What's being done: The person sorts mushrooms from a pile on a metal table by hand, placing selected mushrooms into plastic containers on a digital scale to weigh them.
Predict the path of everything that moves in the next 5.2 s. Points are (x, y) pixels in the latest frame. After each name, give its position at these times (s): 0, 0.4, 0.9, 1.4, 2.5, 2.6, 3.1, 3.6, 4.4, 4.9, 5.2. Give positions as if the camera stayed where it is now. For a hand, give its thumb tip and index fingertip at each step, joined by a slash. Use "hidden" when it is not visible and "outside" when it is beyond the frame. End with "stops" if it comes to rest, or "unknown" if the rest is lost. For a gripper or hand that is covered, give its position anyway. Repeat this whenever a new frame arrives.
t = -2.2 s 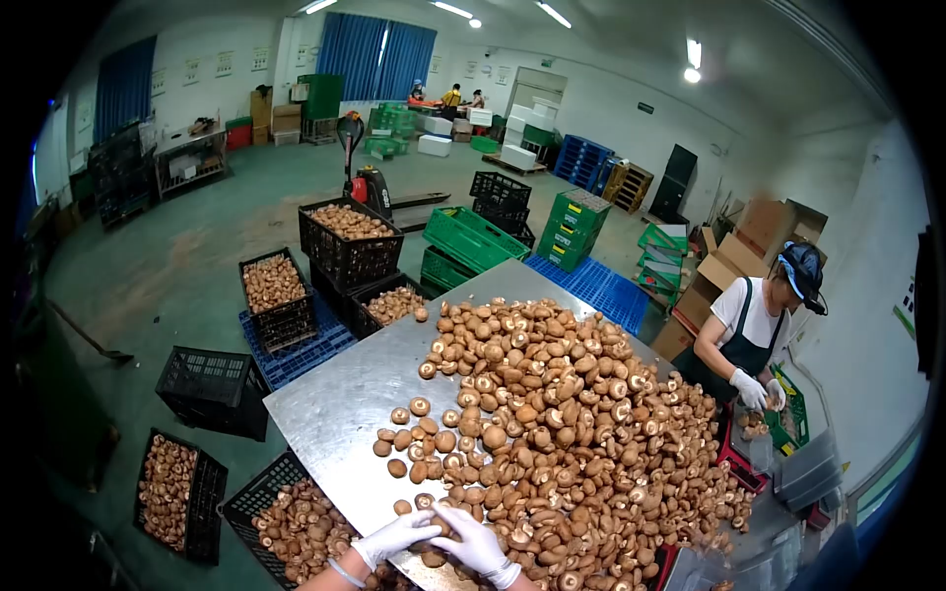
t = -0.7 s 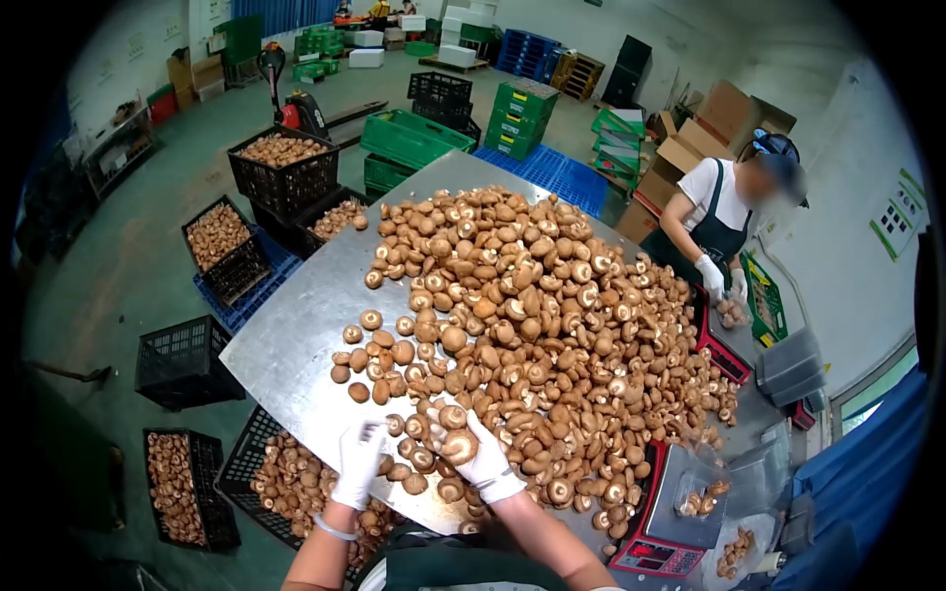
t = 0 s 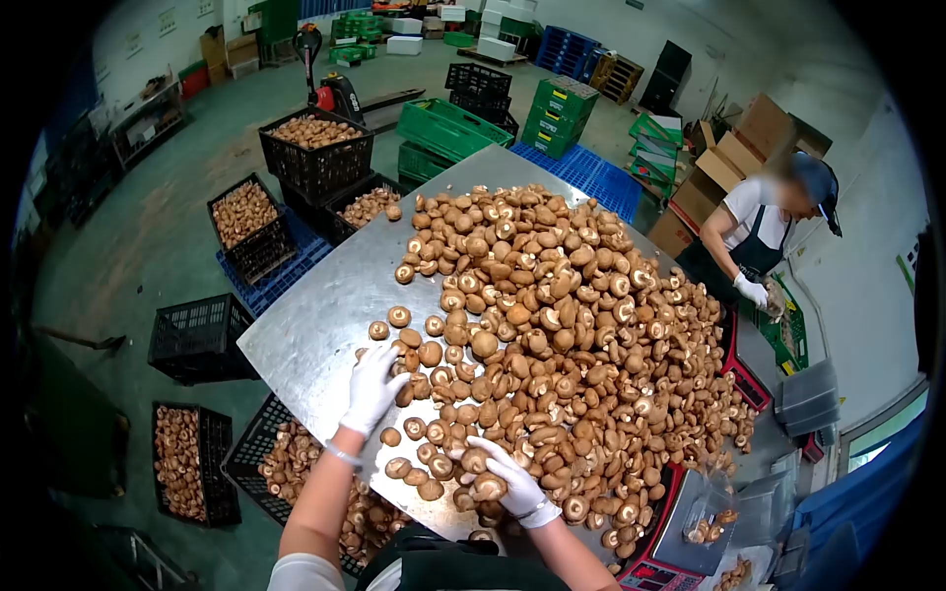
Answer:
handful of brown mushrooms: (482, 473) (478, 493) (485, 474) (518, 459) (714, 516) (715, 525) stops
handful of brown mushrooms: hidden hidden hidden hidden hidden hidden hidden hidden (518, 480) (518, 505) (565, 498)
large brown mushroom: hidden hidden hidden hidden hidden hidden (488, 469) (470, 462) (409, 460) hidden hidden
left hand: (405, 381)/(395, 350) (407, 386)/(406, 367) (478, 360)/(492, 328) (480, 375)/(507, 374) (407, 466)/(407, 445) (430, 469)/(429, 450) (485, 488)/(488, 445) (455, 461)/(478, 445) (384, 439)/(414, 437) (486, 502)/(498, 478) (454, 464)/(452, 441)
right hand: (487, 462)/(471, 440) (486, 477)/(467, 465) (499, 451)/(477, 441) (548, 437)/(522, 425) (709, 507)/(722, 496) (654, 498)/(663, 484) (560, 471)/(553, 454) (528, 436)/(553, 424) (510, 491)/(519, 466) (533, 495)/(508, 481) (600, 488)/(567, 473)

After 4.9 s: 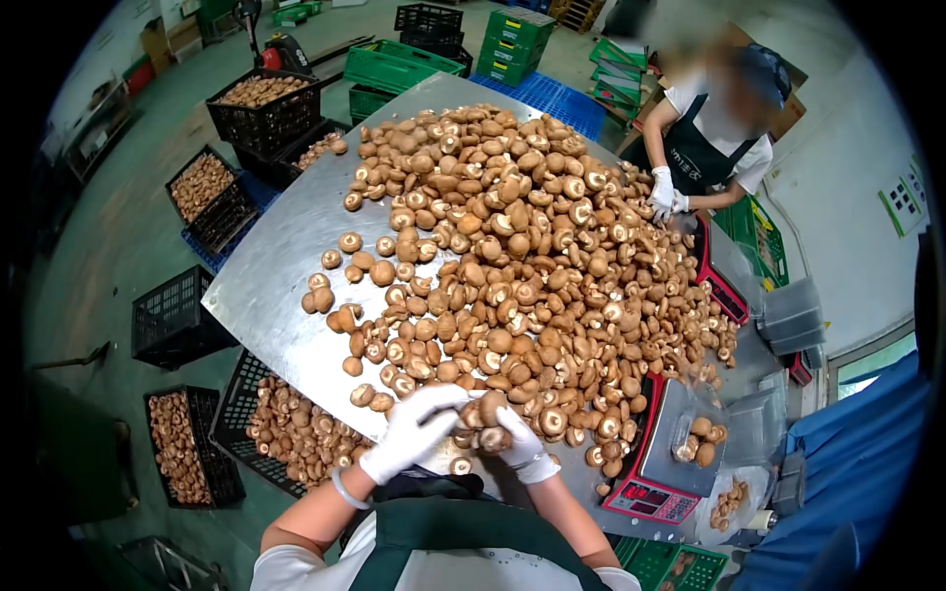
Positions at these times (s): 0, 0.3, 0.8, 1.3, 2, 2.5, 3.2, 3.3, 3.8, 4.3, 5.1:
handful of brown mushrooms: (485, 421) (535, 410) (525, 383) (551, 400) (573, 427) (727, 442) (725, 448) (725, 448) hidden hidden hidden
large brown mushroom: hidden hidden hidden hidden (548, 365) (662, 425) (425, 421) (347, 437) hidden hidden hidden
left hand: (446, 417)/(455, 389) (415, 383)/(409, 359) (291, 387)/(278, 369) (481, 345)/(493, 330) (541, 347)/(558, 355) (662, 404)/(668, 416) (423, 433)/(428, 403) (350, 445)/(362, 414) (701, 440)/(710, 426) (714, 436)/(720, 417) (379, 439)/(361, 427)
right hand: (499, 409)/(473, 396) (571, 397)/(535, 384) (515, 391)/(530, 363) (581, 383)/(543, 372) (598, 414)/(567, 402) (713, 446)/(731, 428) (755, 434)/(757, 425) (752, 430)/(751, 423) (720, 447)/(723, 435) (727, 447)/(732, 435) (630, 450)/(630, 436)

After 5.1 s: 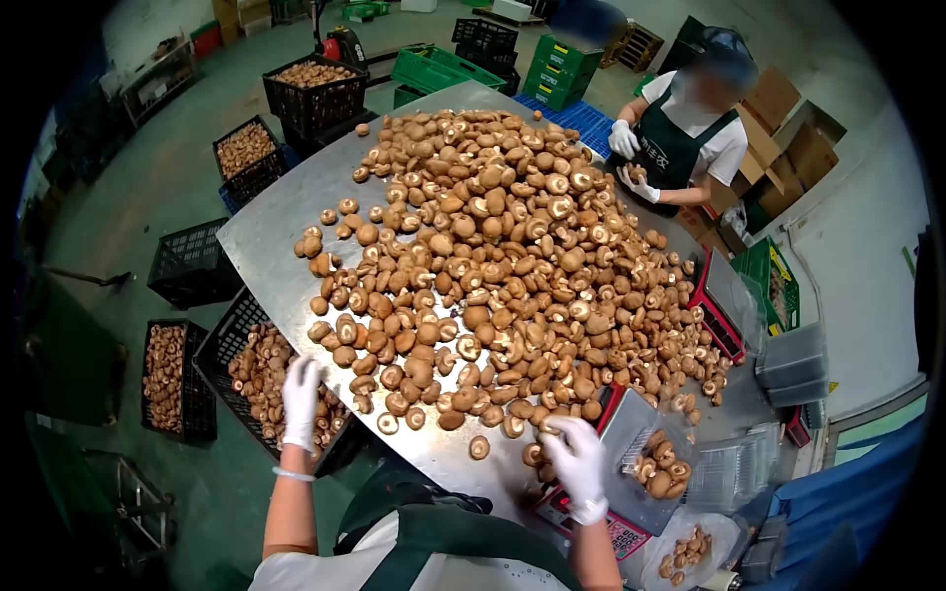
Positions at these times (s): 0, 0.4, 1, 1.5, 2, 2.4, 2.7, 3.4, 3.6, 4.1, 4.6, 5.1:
handful of brown mushrooms: hidden hidden (457, 385) (483, 442) (485, 441) (491, 427) (498, 442) (517, 376) (560, 403) (652, 468) (652, 468) hidden
left hand: (317, 367)/(308, 356) (353, 382)/(345, 366) (387, 270)/(384, 244) (444, 268)/(433, 263) (418, 250)/(428, 233) (474, 225)/(469, 199) (499, 231)/(488, 194) (506, 343)/(533, 331) (510, 360)/(529, 347) (418, 370)/(417, 347) (628, 458)/(639, 434) (604, 478)/(607, 450)
right hand: (549, 436)/(554, 422) (407, 367)/(416, 344) (462, 354)/(443, 353) (493, 416)/(475, 412) (503, 412)/(485, 407) (508, 393)/(492, 389) (517, 412)/(501, 407) (548, 359)/(544, 341) (593, 402)/(587, 377) (696, 468)/(701, 454) (708, 456)/(707, 448) (705, 456)/(705, 450)

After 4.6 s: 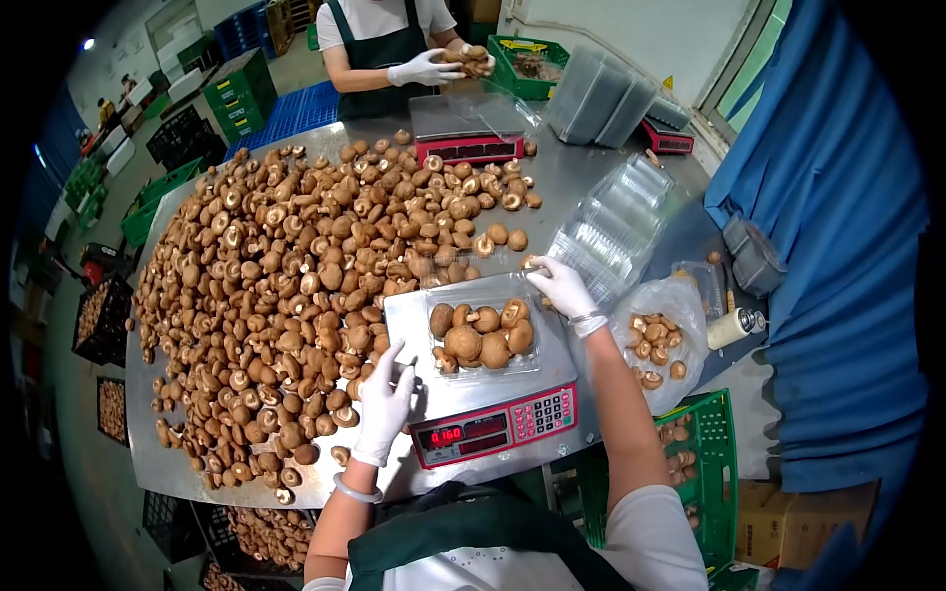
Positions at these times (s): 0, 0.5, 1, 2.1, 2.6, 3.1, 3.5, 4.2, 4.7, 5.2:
clear plastic clamshell container: (482, 334) (470, 355) (471, 360) (585, 380) (715, 547) hidden hidden hidden hidden hidden
clear plastic clamshell container: hidden hidden hidden hidden hidden hidden (592, 262) (513, 321) hidden hidden
left hand: (412, 370)/(401, 340) (425, 400)/(414, 370) (334, 410)/(336, 393) (540, 438)/(535, 426) (562, 450)/(568, 445) (510, 452)/(519, 440) (376, 481)/(378, 466) (339, 505)/(339, 493) (227, 502)/(222, 494) (205, 467)/(214, 464)
right hand: (530, 271)/(529, 262) (503, 284)/(507, 275) (561, 294)/(559, 280) (639, 411)/(630, 411) (736, 554)/(737, 558) (695, 377)/(701, 366) (609, 263)/(618, 262) (546, 355)/(544, 333) (311, 431)/(300, 409) (237, 498)/(204, 483)

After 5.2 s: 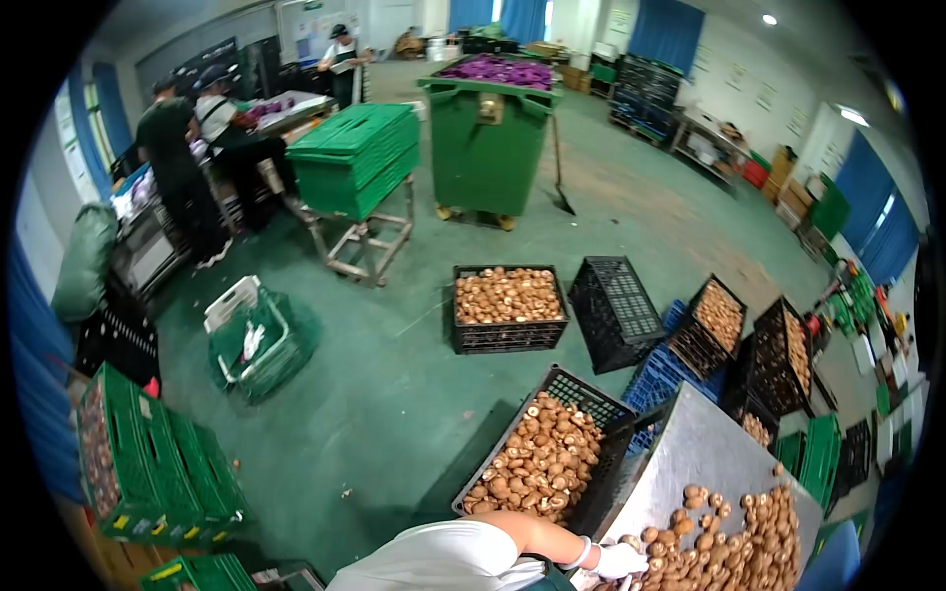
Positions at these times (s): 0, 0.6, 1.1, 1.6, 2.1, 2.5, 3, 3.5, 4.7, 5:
left hand: (643, 568)/(635, 571) (624, 567)/(636, 560) (611, 497)/(626, 491) outside (629, 526)/(656, 517) (630, 533)/(648, 528) (616, 498)/(633, 490) (647, 531)/(660, 524) (638, 546)/(645, 543) (620, 540)/(622, 540)
right hand: outside/(636, 575) (598, 590)/(631, 575) (613, 571)/(645, 564) outside outside outside outside outside outside (588, 568)/(630, 555)

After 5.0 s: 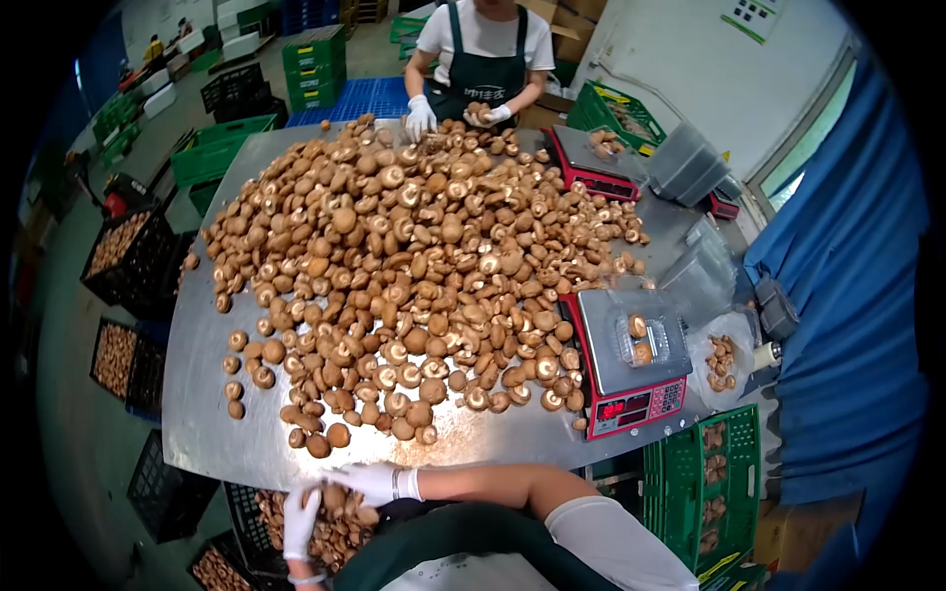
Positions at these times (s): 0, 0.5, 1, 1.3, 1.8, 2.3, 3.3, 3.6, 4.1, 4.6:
left hand: (319, 495)/(318, 486) (287, 431)/(272, 417) (287, 401)/(284, 391) (280, 403)/(271, 393) (284, 404)/(272, 393) (288, 402)/(272, 392) (356, 451)/(350, 422) (328, 445)/(323, 420) (301, 458)/(286, 444) (329, 403)/(327, 388)
right hand: (366, 495)/(325, 467) (517, 314)/(537, 290) (461, 322)/(479, 296) (382, 350)/(399, 317) (516, 274)/(534, 258) (429, 308)/(435, 299) (504, 327)/(493, 340) (471, 377)/(469, 352) (415, 412)/(395, 396) (354, 348)/(348, 316)

